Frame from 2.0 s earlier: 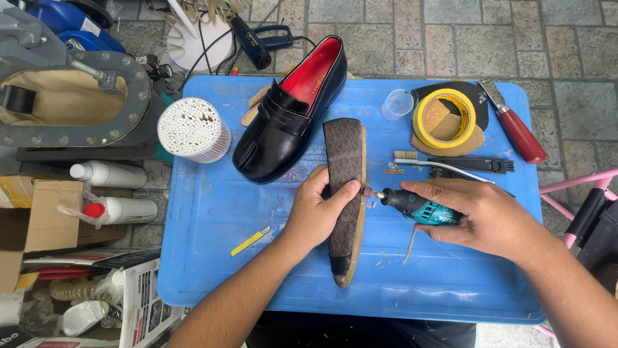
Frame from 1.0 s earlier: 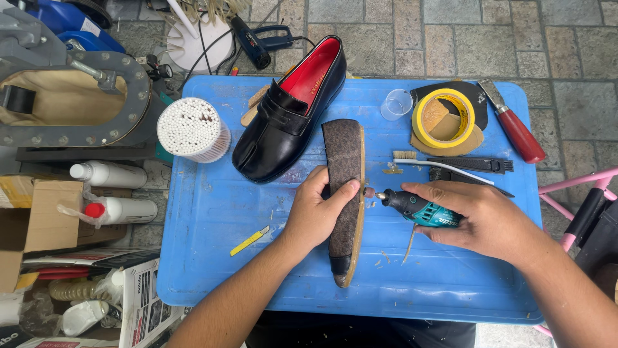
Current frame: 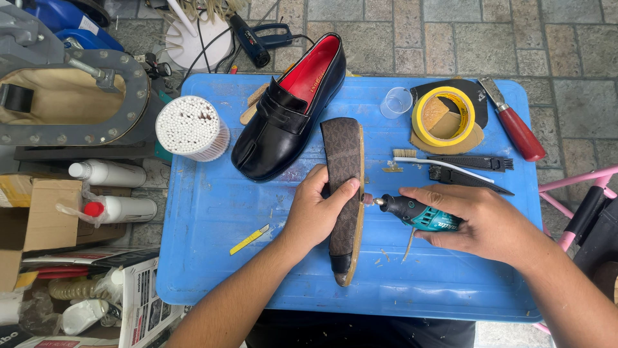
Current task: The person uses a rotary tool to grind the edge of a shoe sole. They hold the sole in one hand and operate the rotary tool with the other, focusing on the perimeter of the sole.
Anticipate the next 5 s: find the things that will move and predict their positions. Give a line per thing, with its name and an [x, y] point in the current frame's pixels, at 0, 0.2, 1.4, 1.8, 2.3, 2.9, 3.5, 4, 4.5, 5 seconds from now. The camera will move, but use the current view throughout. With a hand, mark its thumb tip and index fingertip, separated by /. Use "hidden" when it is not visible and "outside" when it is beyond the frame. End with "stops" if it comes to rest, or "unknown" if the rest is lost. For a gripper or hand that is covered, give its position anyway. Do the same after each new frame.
right hand: [429, 245]/[402, 190] [428, 245]/[402, 191] [423, 246]/[399, 188] [423, 247]/[400, 191] [423, 246]/[401, 191] [421, 244]/[402, 187] [419, 248]/[399, 192] [424, 250]/[398, 194] [420, 244]/[403, 187] [416, 245]/[399, 188]

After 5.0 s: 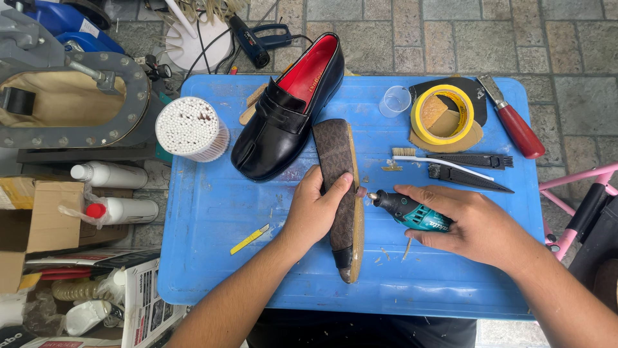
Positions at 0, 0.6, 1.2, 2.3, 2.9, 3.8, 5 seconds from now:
teal and black rotary tool: [417, 213] [418, 222] [420, 229] [424, 226] [423, 223] [422, 221] [421, 231]
right hand: [415, 245]/[397, 188] [419, 253]/[397, 197] [424, 257]/[398, 201] [427, 254]/[406, 200] [427, 252]/[402, 199] [425, 252]/[402, 198] [426, 258]/[401, 206]

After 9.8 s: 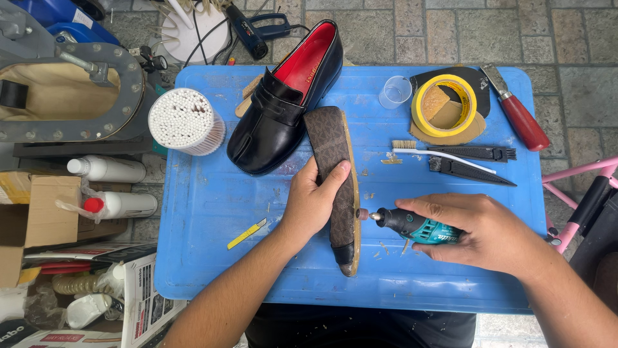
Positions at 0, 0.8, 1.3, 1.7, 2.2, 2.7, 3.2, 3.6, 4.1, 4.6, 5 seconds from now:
brown patterned flat shoe with black toe cap: [340, 189] [341, 189] [341, 189] [341, 189] [341, 189] [340, 188] [352, 170] [340, 167] stops
teal and black rotary tool: [421, 227] [421, 228] [421, 233] [421, 235] [419, 232] [422, 227] [449, 200] [445, 181] stops
left hand: [347, 167]/[349, 166] [348, 167]/[351, 168] [348, 167]/[350, 167] [348, 167]/[350, 166] [348, 166]/[350, 166] [348, 165]/[350, 164] [364, 175]/[355, 140] [339, 162]/[338, 150] [323, 216]/[329, 199] [290, 311]/[303, 282] [289, 296]/[300, 250]
right hand: [426, 255]/[400, 203] [428, 255]/[401, 203] [428, 259]/[399, 208] [426, 259]/[398, 206] [425, 259]/[399, 209] [428, 256]/[403, 204] [446, 230]/[437, 174] [435, 208]/[440, 156] [435, 205]/[442, 153] [436, 201]/[445, 150] [436, 197]/[446, 147]

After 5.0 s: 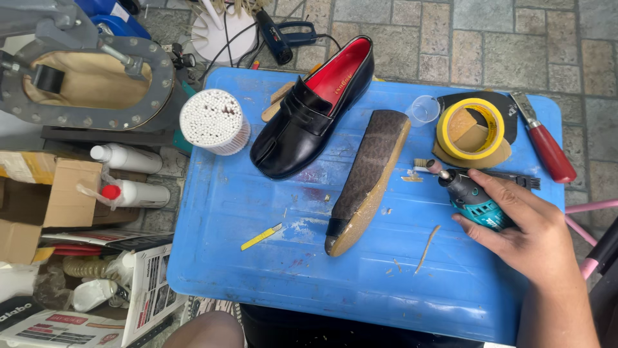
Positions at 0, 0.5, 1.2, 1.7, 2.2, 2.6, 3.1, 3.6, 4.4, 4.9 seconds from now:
brown patterned flat shoe with black toe cap: [368, 181] [378, 174] [375, 178] [371, 178] [378, 151] stops
teal and black rotary tool: [473, 199] [475, 201] [474, 205] [473, 205] [478, 210] [455, 223] [447, 222] stops
left hand: [317, 303]/[331, 258] [369, 220]/[369, 195] [362, 190]/[358, 185] [356, 197]/[339, 179] [374, 166]/[373, 157] [373, 176]/[372, 173] [378, 178]/[374, 175] stops
right hand: [460, 218]/[477, 170] [461, 223]/[480, 172] [459, 226]/[475, 178] [458, 227]/[476, 178] [464, 238]/[475, 184] [450, 253]/[445, 196] [441, 251]/[436, 196] stops

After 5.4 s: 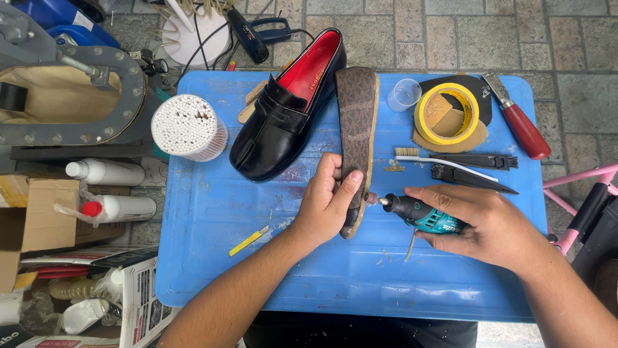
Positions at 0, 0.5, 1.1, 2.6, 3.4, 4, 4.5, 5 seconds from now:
teal and black rotary tool: [426, 215] [427, 213] [426, 211] [424, 215] [426, 209] [423, 215] [426, 202] [425, 199]
right hand: [427, 242]/[410, 189] [425, 243]/[410, 187] [426, 242]/[411, 189] [425, 244]/[406, 191] [423, 239]/[409, 184] [425, 245]/[405, 192] [422, 232]/[412, 175] [421, 229]/[412, 171]

